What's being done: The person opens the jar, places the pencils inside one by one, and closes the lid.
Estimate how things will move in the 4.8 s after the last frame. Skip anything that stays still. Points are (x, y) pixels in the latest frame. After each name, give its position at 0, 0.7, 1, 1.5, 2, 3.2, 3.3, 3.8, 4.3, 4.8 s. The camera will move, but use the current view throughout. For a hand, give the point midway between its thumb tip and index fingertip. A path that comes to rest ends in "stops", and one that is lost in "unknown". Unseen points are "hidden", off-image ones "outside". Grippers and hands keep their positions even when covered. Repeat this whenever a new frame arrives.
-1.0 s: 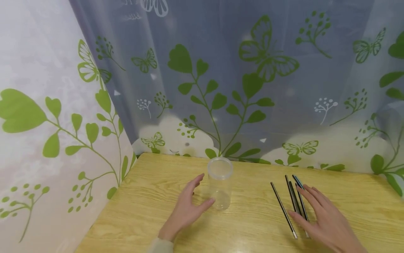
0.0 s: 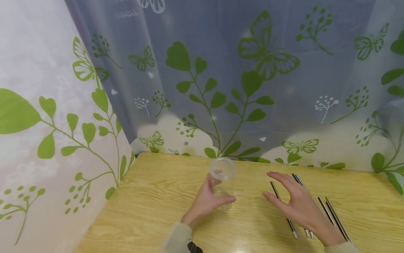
translucent round jar lid: (222, 168) (228, 175) stops
left hand: (226, 179) (233, 187) (232, 187) stops
right hand: (263, 180) (244, 173) (234, 174) (225, 177) (225, 177) (223, 172) (222, 172) (221, 173) (228, 172) (228, 174)

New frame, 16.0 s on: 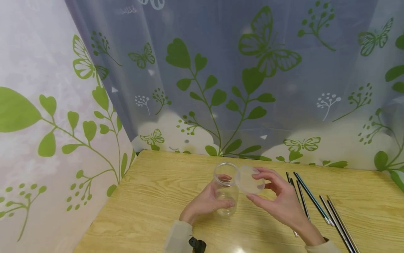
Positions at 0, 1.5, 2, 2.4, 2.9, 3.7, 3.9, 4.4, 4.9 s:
translucent round jar lid: (250, 180) (264, 209) (263, 223) (262, 233) (259, 237) stops
right hand: (249, 184) (262, 210) (262, 221) (261, 229) (259, 236) (257, 238) (258, 237) (260, 222) (271, 206)

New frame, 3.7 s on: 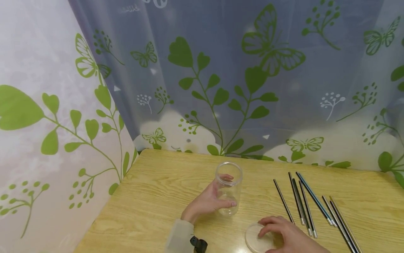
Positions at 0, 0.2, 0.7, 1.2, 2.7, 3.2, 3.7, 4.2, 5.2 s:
black pencil with silver end: (287, 207) (287, 207) (287, 207) (287, 207) (287, 211) (287, 210) (287, 206) (290, 200) (292, 179)
right hand: (259, 238) (260, 237) (262, 222) (273, 206) (275, 196) (274, 196) (276, 194) (281, 184) (286, 166)

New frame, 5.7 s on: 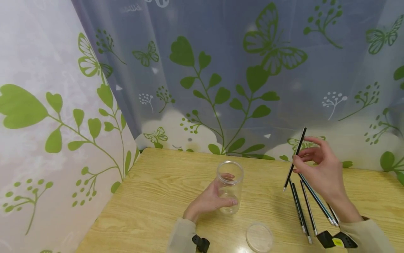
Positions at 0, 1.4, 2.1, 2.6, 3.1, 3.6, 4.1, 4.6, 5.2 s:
black pencil with silver end: (295, 159) (277, 146) (263, 151) (249, 162) (240, 173) (235, 178) (234, 184) stops
right hand: (293, 148) (285, 133) (274, 137) (260, 146) (250, 158) (244, 162) (241, 164) (242, 164) (252, 167)

